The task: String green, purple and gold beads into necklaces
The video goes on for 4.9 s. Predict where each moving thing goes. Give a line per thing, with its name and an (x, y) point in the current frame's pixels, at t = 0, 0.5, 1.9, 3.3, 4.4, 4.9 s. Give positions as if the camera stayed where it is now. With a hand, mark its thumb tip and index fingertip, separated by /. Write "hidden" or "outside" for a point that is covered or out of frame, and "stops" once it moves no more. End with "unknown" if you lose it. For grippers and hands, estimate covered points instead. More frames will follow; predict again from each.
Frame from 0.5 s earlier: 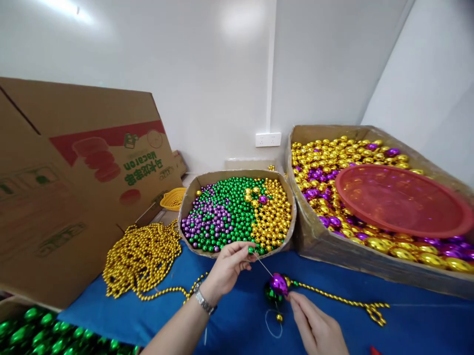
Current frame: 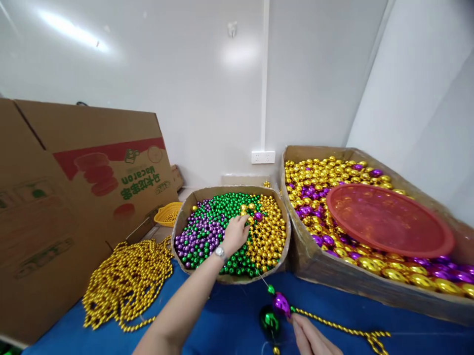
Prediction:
long beading needle: (270, 295) (275, 292) (270, 308) (274, 309) (268, 316) (269, 319)
purple oval bead: (278, 306) (281, 302) (276, 316) (287, 328) (283, 331) (284, 333)
small green bead: (258, 279) (271, 287) (266, 301) (276, 313) (270, 317) (270, 319)
gold oval bead: hidden (246, 219) (254, 283) (264, 296) (256, 300) (257, 304)
left hand: (250, 226)/(252, 217) (252, 232)/(253, 228) (260, 292)/(251, 269) (213, 247)/(215, 244) (240, 280)/(243, 273) (247, 295)/(247, 283)

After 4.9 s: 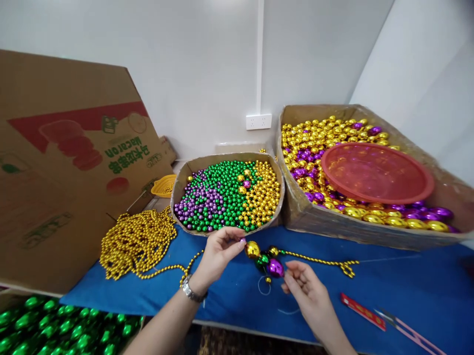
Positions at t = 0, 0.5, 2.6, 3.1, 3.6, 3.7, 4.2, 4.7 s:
long beading needle: (263, 259) (251, 286) (372, 266) (335, 250) (253, 278) (242, 283) (248, 290) (251, 289)
purple oval bead: (275, 268) (259, 293) (239, 262) stops
small green bead: (264, 259) (255, 289) (235, 272) stops
gold oval bead: (253, 250) (248, 283) (241, 279) stops
small purple bead: (243, 240) (241, 275) (250, 286) stops
large green oval bead: hidden hidden hidden hidden (115, 285) (155, 269) (219, 255) (217, 254)
left hand: (243, 243)/(243, 235) (235, 267)/(235, 270) unknown
right hand: (286, 274)/(285, 268) (272, 290)/(267, 283) (355, 277)/(336, 261) (322, 280)/(306, 265) (275, 304)/(262, 294) (268, 310)/(255, 299) (276, 319)/(261, 308) (279, 316)/(264, 305)

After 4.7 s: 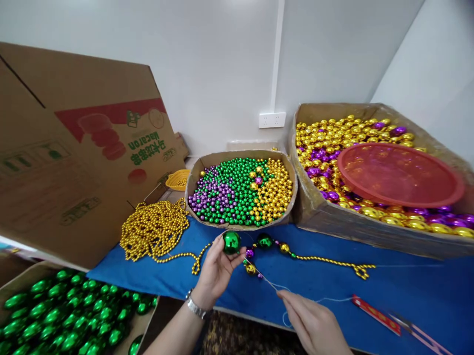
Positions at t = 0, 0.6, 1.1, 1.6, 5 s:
long beading needle: (262, 277) (266, 277) (270, 276) (274, 281) hidden
large green oval bead: (231, 242) (251, 259) (255, 262) (257, 265) (264, 278)
left hand: (225, 239)/(230, 234) (246, 262)/(246, 244) (252, 267)/(252, 246) (258, 275)/(256, 247) (269, 289)/(266, 256)
right hand: (290, 304)/(275, 293) (284, 298)/(271, 289) (285, 295)/(274, 285) (288, 298)/(277, 288) unknown

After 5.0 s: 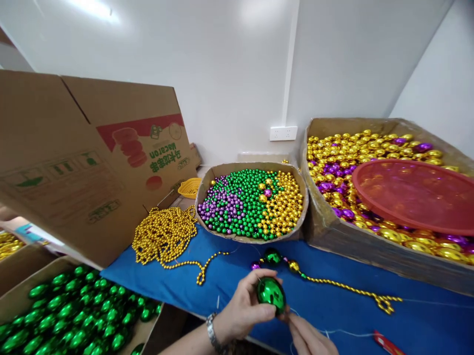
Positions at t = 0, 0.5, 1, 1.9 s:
long beading needle: hidden hidden (292, 272) (281, 273)
large green oval bead: (270, 295) (286, 289) (299, 285) (289, 285)
small gold bead: hidden hidden (272, 226) (264, 246)
left hand: (275, 307)/(273, 272) (270, 257)/(273, 237) (272, 230)/(275, 228) (262, 242)/(267, 242)

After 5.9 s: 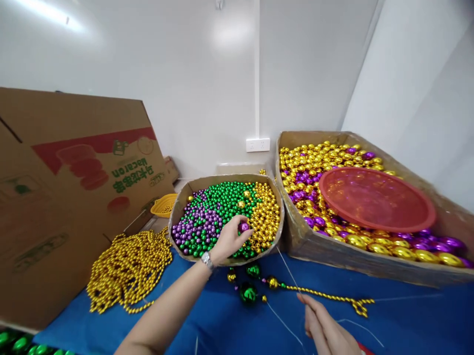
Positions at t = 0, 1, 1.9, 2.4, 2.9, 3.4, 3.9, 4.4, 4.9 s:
long beading needle: (289, 270) (287, 281) (272, 300) (273, 314) (271, 315) (269, 295) (270, 289) (266, 292) (266, 295)
purple oval bead: (244, 228) (235, 256) (242, 282) (247, 292) (248, 296) (276, 312) (277, 305) (275, 311) (274, 313)
small green bead: hidden hidden hidden hidden hidden hidden (243, 239) (248, 265) (247, 269)
left hand: (252, 232)/(251, 222) (234, 253)/(238, 243) (249, 289)/(253, 267) (259, 304)/(253, 280) (263, 310)/(255, 283) (236, 241)/(239, 238) (243, 238)/(247, 237) (247, 266)/(248, 258) (251, 273)/(251, 264)
right hand: (310, 314)/(296, 298) (316, 328)/(304, 311) (311, 340)/(293, 321) (298, 342)/(284, 327) (292, 341)/(280, 329) (297, 337)/(285, 321) (296, 331)/(286, 316) (294, 337)/(282, 320) (294, 339)/(281, 322)

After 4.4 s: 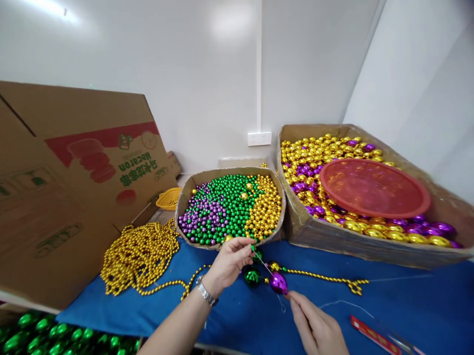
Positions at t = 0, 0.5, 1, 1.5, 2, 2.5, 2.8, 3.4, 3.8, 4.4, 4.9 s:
long beading needle: (270, 271) (269, 273) (269, 272) (266, 274) (268, 275) (270, 278) (269, 277) (273, 281) (274, 272) (267, 274) (268, 276)
small green bead: (253, 248) (252, 251) (267, 269) (265, 272) (266, 273) (267, 275) (267, 275) (272, 280) (277, 275) (268, 276) (270, 279)
gold oval bead: (228, 239) (228, 239) (232, 237) (245, 242) (253, 257) (252, 258) (251, 257) (260, 265) (267, 261) (257, 262) (259, 265)
left hand: (252, 248)/(253, 241) (256, 254)/(255, 246) (239, 237)/(240, 233) (240, 239)/(244, 233) (254, 258)/(255, 247) (257, 261)/(252, 248) (256, 262)/(252, 249) (261, 273)/(261, 252) (222, 221)/(226, 221) (242, 243)/(245, 241) (245, 248)/(246, 245)
right hand: (295, 307)/(284, 294) (295, 309)/(283, 296) (295, 307)/(284, 295) (293, 309)/(282, 296) (290, 300)/(282, 290) (293, 301)/(287, 296) (290, 301)/(285, 296) (287, 299)/(282, 291) (292, 295)/(287, 289) stops

